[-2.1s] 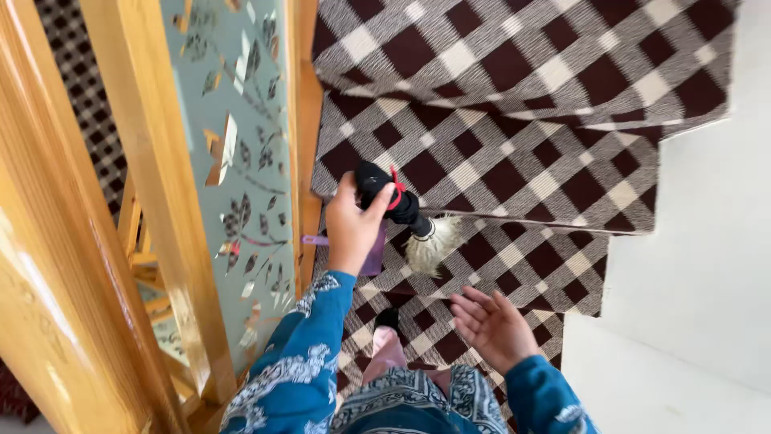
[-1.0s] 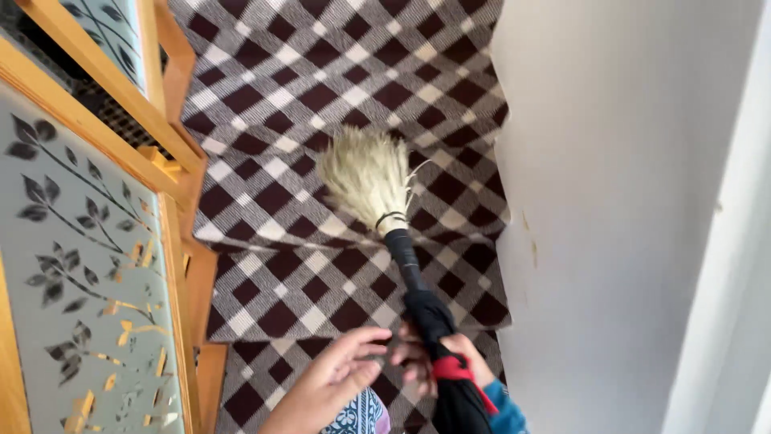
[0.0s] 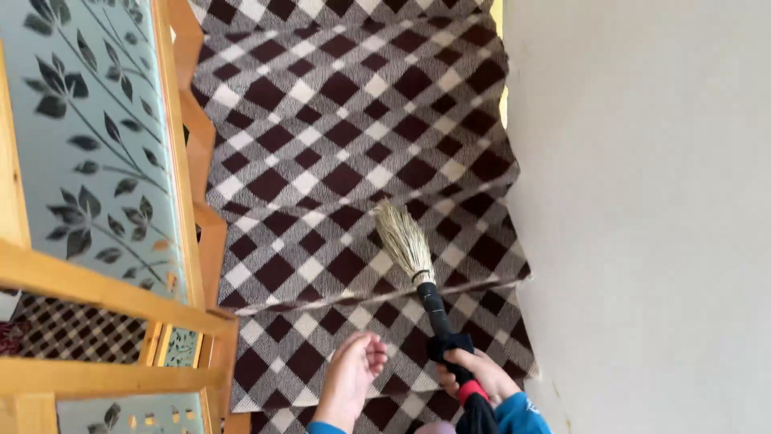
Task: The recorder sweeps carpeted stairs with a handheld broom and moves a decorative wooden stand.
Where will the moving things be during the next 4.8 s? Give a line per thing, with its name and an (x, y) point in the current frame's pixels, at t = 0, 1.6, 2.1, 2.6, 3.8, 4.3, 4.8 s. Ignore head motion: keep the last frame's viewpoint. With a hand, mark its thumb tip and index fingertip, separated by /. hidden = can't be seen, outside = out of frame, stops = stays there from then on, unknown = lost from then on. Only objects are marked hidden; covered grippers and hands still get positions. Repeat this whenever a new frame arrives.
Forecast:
straw hand broom with black handle: (434, 307) outside outside outside outside outside outside
right hand: (447, 349)/(442, 352) outside outside outside outside outside outside

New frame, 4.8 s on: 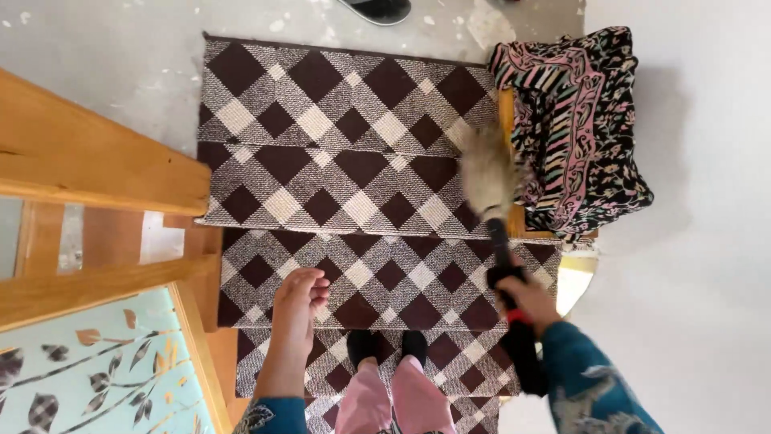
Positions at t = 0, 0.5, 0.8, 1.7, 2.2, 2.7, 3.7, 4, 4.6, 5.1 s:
straw hand broom with black handle: (500, 244) (503, 224) (405, 293) (437, 209) (358, 297) (384, 216) (362, 194) (365, 128) (374, 189) (355, 213)
left hand: (315, 278)/(319, 277) (327, 263)/(333, 261) (325, 259)/(329, 260) (286, 270)/(293, 272) (251, 282)/(259, 283) (230, 301)/(238, 301) (224, 292)/(232, 291) (225, 286)/(233, 285) (229, 301)/(236, 301) (234, 305)/(242, 304)
right hand: (495, 295)/(495, 279) (505, 280)/(502, 261) (448, 345)/(438, 301) (472, 261)/(460, 217) (415, 333)/(384, 288) (409, 264)/(399, 222) (395, 228)/(365, 189) (393, 176)/(377, 135) (423, 210)/(387, 183) (402, 246)/(380, 214)

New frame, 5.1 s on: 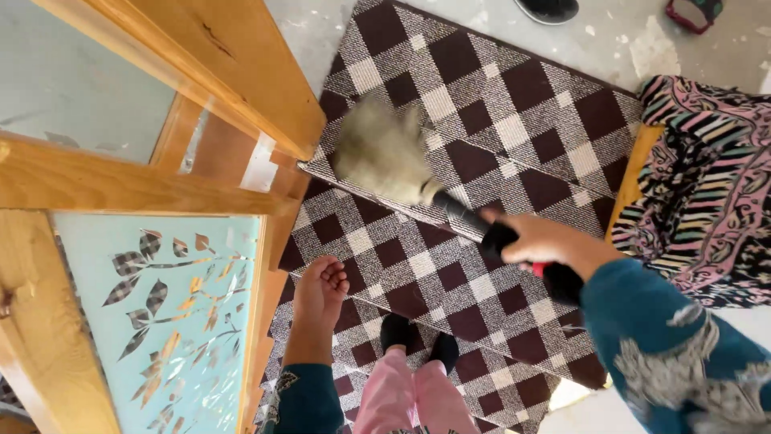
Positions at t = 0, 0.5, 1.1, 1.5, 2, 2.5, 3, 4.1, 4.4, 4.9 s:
straw hand broom with black handle: (458, 211) (517, 177) (475, 202) (411, 165) (369, 122) (322, 144) stops
left hand: (323, 262)/(331, 263) (315, 272)/(320, 274) (376, 302)/(377, 257) (356, 155)/(339, 137) (276, 51)/(274, 54) (313, 164)/(293, 161) (519, 264)/(518, 261) (604, 276)/(587, 261) (556, 246)/(553, 230) (514, 185)/(509, 175)
right hand: (511, 263)/(491, 222) (523, 236)/(520, 200) (459, 238)/(454, 241) (395, 140)/(373, 148) (475, 206)/(455, 208) (601, 310)/(581, 302) (641, 367)/(632, 361) (657, 309)/(667, 297) (600, 298)/(603, 294) (534, 270)/(540, 271)

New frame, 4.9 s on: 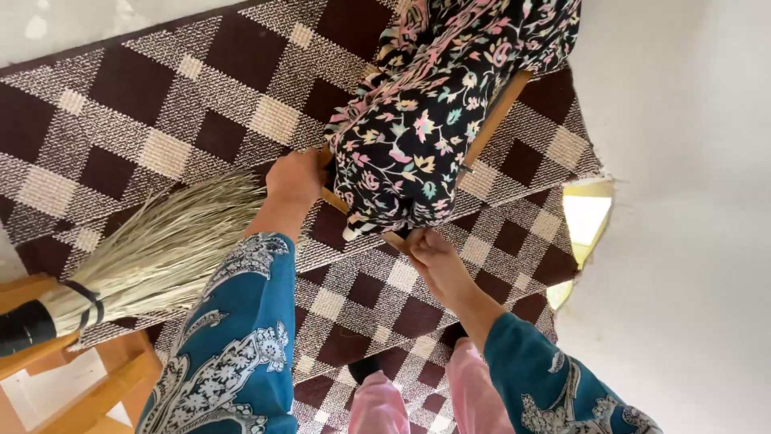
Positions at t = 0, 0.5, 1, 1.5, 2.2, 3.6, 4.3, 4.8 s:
straw hand broom with black handle: (90, 295) (90, 295) (90, 295) (90, 295) (90, 295) (555, 161) (549, 105) (588, 155)
left hand: (326, 175)/(313, 166) (322, 167)/(296, 174) (352, 192)/(320, 195) (334, 208)/(302, 211) (210, 343)/(222, 340) unknown
right hand: (413, 252)/(418, 250) (482, 198)/(469, 193) (483, 105)/(520, 93) (512, 98)/(474, 99) (464, 163)/(481, 142) unknown

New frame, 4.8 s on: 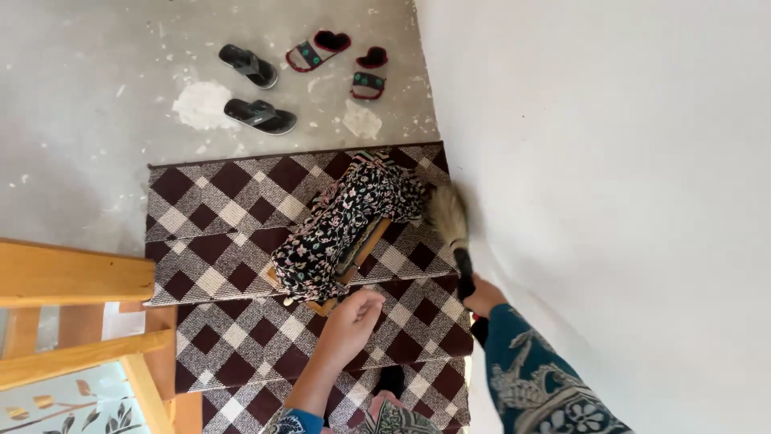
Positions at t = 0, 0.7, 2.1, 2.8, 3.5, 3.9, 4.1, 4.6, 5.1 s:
straw hand broom with black handle: (463, 259) (434, 292) (423, 232) (415, 320) (408, 283) (391, 260) (412, 315) (395, 297) (387, 280)
left hand: (380, 305)/(383, 300) (428, 326)/(419, 335) (411, 249)/(417, 235) (390, 318)/(395, 319) (380, 290)/(389, 255) (376, 296)/(381, 274) (380, 326)/(391, 314) (376, 318)/(380, 298) (376, 313)/(380, 288)
right hand: (464, 303)/(465, 277) (445, 324)/(446, 321) (467, 328)/(458, 322) (480, 364)/(469, 354) (483, 382)/(471, 373) (469, 356)/(457, 348) (458, 351)/(447, 344) (477, 373)/(465, 363) (475, 372)/(463, 362)

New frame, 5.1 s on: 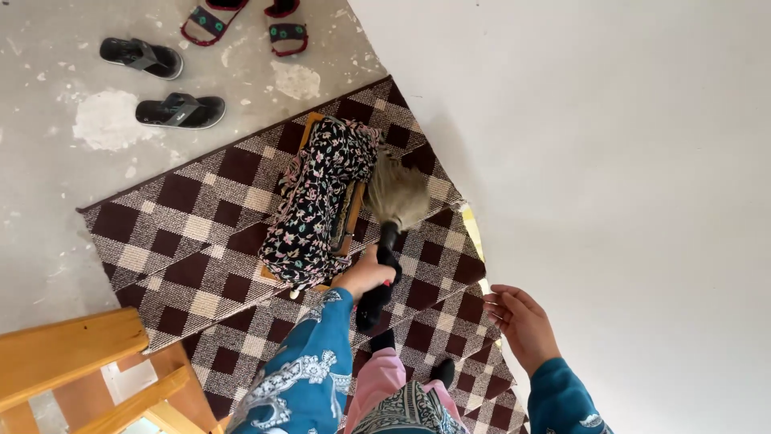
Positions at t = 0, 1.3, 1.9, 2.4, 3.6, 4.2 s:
straw hand broom with black handle: (387, 239) (438, 316) (478, 253) (449, 252) stops
left hand: (392, 274)/(385, 248) (455, 319)/(462, 320) (428, 355)/(437, 351) (393, 376)/(399, 370) (331, 281)/(316, 287) (321, 296)/(316, 295)
right hand: (509, 294)/(494, 289) (456, 350)/(459, 321) (496, 262)/(498, 255) (491, 257)/(498, 250) (383, 151)/(381, 138) (357, 166)/(356, 156)

